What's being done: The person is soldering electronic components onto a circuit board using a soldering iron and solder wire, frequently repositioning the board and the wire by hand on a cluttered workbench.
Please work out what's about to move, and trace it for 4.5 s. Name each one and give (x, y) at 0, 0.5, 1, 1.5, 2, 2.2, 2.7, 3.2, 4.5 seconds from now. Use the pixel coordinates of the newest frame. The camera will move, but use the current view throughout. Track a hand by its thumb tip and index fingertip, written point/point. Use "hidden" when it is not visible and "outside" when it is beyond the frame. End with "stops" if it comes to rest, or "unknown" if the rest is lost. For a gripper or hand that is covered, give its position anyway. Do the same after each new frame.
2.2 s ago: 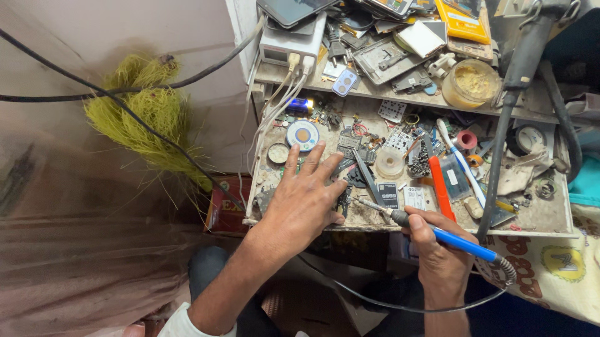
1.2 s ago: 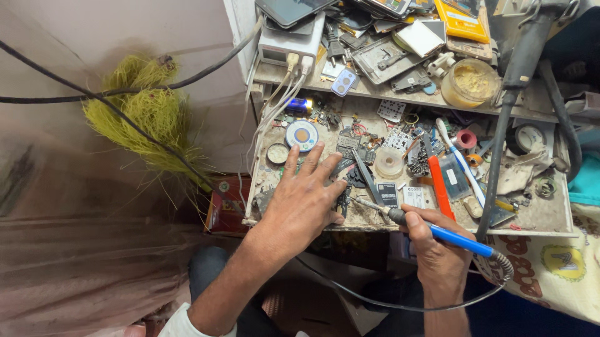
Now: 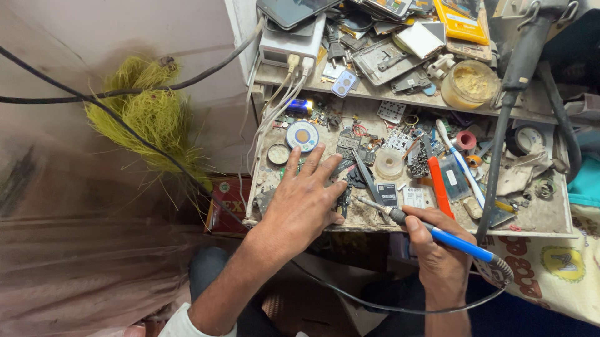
blue-handled soldering iron: (429, 229) (429, 259) (404, 292) (407, 296) (405, 271) (372, 242) (316, 217) (362, 182) (378, 259)
grey rectangular block: (273, 199) (273, 199) (273, 199) (273, 199) (273, 199) (273, 199) (276, 211) (324, 177) (436, 178)
left hand: (340, 224)/(343, 184) (330, 219)/(332, 185) (265, 228)/(262, 214) (250, 267)/(246, 259) (251, 271)/(246, 264) (258, 265)/(252, 259) (269, 262)/(261, 253) (290, 236)/(267, 225) (253, 211)/(249, 193)
right hand: (409, 221)/(411, 208) (412, 248)/(415, 231) (385, 272)/(392, 257) (388, 278)/(398, 264) (382, 255)/(392, 238) (357, 228)/(357, 219) (309, 221)/(294, 204) (334, 191)/(345, 164) (365, 252)/(371, 221)

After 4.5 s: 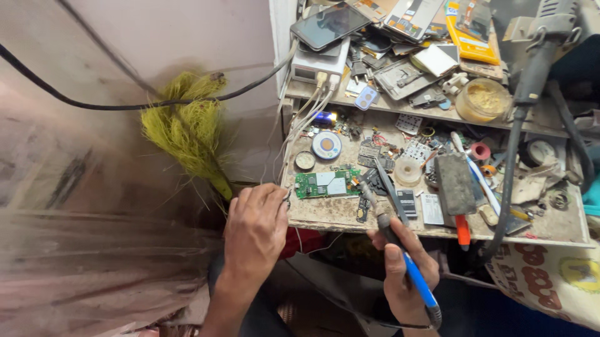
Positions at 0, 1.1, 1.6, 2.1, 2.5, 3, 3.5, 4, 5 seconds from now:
blue-handled soldering iron: (401, 253) (354, 242) (425, 216) (490, 227) (512, 227) (551, 237) (494, 233) (458, 214) (445, 207)
orange-handled scalpel: (461, 223) (461, 223) (461, 223) (481, 219) (494, 216) (521, 191) (457, 183) (400, 173) (378, 180)
left hand: (287, 205)/(285, 189) (284, 205)/(278, 192) (298, 203)/(293, 184) (330, 235)/(330, 222) (438, 235)/(443, 219) (457, 223)/(454, 191) (322, 196)/(317, 181) (328, 195)/(325, 182) (331, 163)/(337, 158)
right hand: (389, 246)/(394, 219) (338, 235)/(344, 220) (406, 203)/(418, 192) (456, 209)/(475, 204) (476, 221)/(501, 209) (510, 217)/(538, 214) (463, 225)/(476, 212) (427, 208)/(437, 199) (419, 204)/(428, 192)

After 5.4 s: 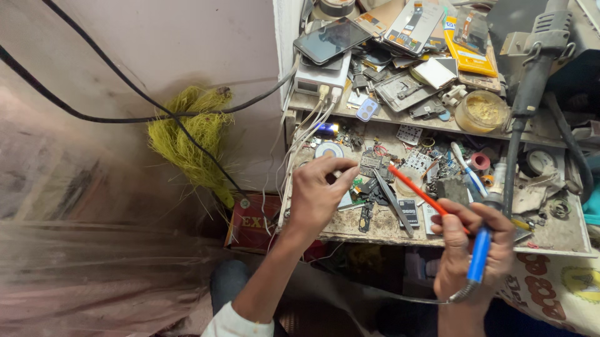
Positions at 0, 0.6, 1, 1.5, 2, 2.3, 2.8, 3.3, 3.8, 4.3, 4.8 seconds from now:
blue-handled soldering iron: (487, 227) (454, 232) (387, 219) (382, 217) (385, 215) (400, 215) (424, 257) (403, 276) (415, 265) (420, 255) (405, 280)
orange-handled scalpel: (419, 192) (395, 199) (346, 190) (339, 191) (342, 191) (352, 192) (363, 226) (349, 231) (351, 227) (354, 223) (352, 239)
left hand: (355, 172)/(355, 166) (301, 176)/(295, 163) (311, 187)/(295, 168) (312, 185)/(298, 168) (313, 186)/(298, 170) (313, 187)/(299, 171) (303, 219)/(293, 196) (308, 218)/(303, 197) (307, 219)/(305, 193) (310, 223)/(306, 195) (313, 226)/(305, 196)
right hand: (454, 217)/(472, 209) (416, 226)/(440, 214) (369, 215)/(373, 203) (363, 211)/(369, 202) (362, 210)/(369, 199) (373, 212)/(386, 201) (394, 253)/(407, 241) (379, 265)/(387, 258) (392, 260)/(397, 251) (398, 251)/(406, 245) (382, 268)/(392, 266)

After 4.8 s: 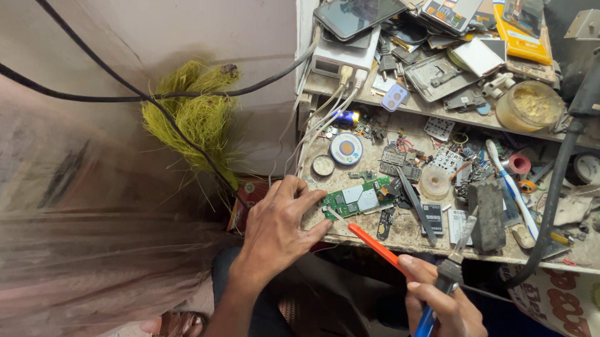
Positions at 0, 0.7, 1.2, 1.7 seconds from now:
blue-handled soldering iron: (436, 298) (432, 291) (452, 283) (510, 255)
orange-handled scalpel: (375, 245) (373, 243) (383, 242) (469, 195)
right hand: (408, 280)/(422, 281) (408, 276)/(416, 275) (421, 271)/(435, 267) (484, 239)/(503, 236)

